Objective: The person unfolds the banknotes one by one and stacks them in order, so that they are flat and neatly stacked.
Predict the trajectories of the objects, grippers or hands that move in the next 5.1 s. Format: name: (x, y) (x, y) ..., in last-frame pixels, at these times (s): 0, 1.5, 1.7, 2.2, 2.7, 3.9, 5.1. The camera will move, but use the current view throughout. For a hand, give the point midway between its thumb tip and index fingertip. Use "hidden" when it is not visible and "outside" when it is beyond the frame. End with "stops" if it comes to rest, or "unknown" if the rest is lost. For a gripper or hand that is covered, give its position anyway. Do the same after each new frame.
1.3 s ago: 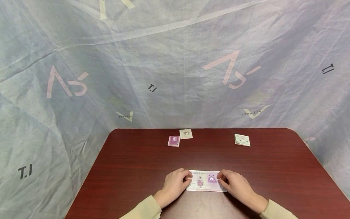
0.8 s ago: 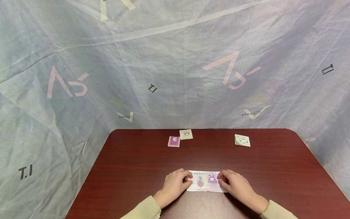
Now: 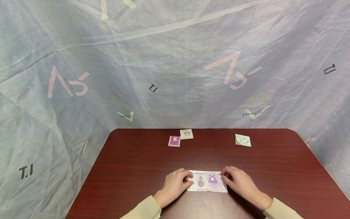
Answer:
pale green banknote: (243, 141) (242, 140) (242, 140) (242, 141) (242, 142) (229, 145) (208, 150)
left hand: (193, 181) (193, 181) (193, 181) (193, 181) (193, 181) (193, 182) (202, 164)
right hand: (223, 177) (247, 139) (247, 140) (248, 142) (250, 142) (238, 147) (217, 155)

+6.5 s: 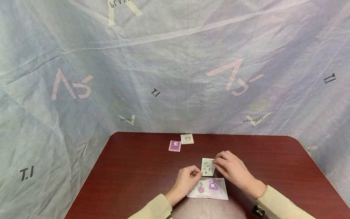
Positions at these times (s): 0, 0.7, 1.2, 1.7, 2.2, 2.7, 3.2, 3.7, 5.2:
pale green banknote: (208, 167) (207, 169) (207, 167) (207, 164) (206, 160) (205, 159) (206, 166) (205, 177) (207, 186)
left hand: (202, 175) (200, 175) (198, 170) (193, 165) (195, 164) (190, 161) (192, 166) (192, 177) (192, 186)
right hand: (214, 165) (215, 170) (217, 168) (219, 163) (221, 160) (224, 160) (222, 168) (221, 180) (220, 189)

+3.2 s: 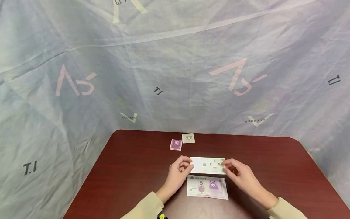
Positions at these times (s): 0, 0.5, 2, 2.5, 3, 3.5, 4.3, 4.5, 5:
pale green banknote: (207, 165) (206, 176) (207, 185) stops
left hand: (194, 165) (193, 176) (192, 185) (192, 185) (192, 185) (192, 185) (188, 155) (184, 142) (185, 136)
right hand: (223, 168) (221, 179) (221, 188) stops

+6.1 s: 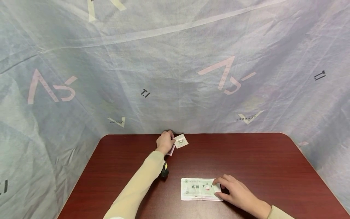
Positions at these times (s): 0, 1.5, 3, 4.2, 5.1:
beige banknote: (181, 141) (189, 152) (201, 170) (202, 173) (202, 173)
left hand: (174, 139) (181, 151) (193, 170) (194, 172) (195, 172)
right hand: (215, 190) (215, 190) (210, 170) (210, 169) (209, 167)

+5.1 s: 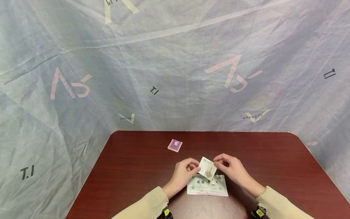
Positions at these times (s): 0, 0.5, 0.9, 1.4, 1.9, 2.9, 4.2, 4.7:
beige banknote: (207, 168) (207, 168) (206, 167) (206, 165) (209, 163) (206, 164) (206, 184) (207, 184)
left hand: (200, 167) (200, 169) (199, 169) (198, 166) (195, 163) (191, 164) (192, 184) (192, 184)
right hand: (215, 163) (214, 163) (214, 161) (218, 160) (222, 159) (222, 167) (219, 186) (219, 186)

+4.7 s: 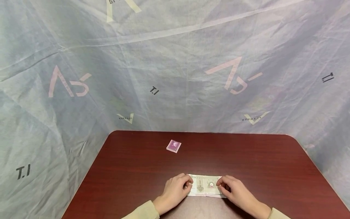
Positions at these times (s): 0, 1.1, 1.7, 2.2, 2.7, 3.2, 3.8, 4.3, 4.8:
dark purple folded banknote: (174, 146) (174, 146) (174, 146) (174, 146) (173, 146) (174, 149) (175, 147) (177, 150) (182, 152)
left hand: (191, 185) (192, 185) (186, 175) (169, 147) (167, 147) (167, 148) (169, 145) (172, 146) (175, 148)

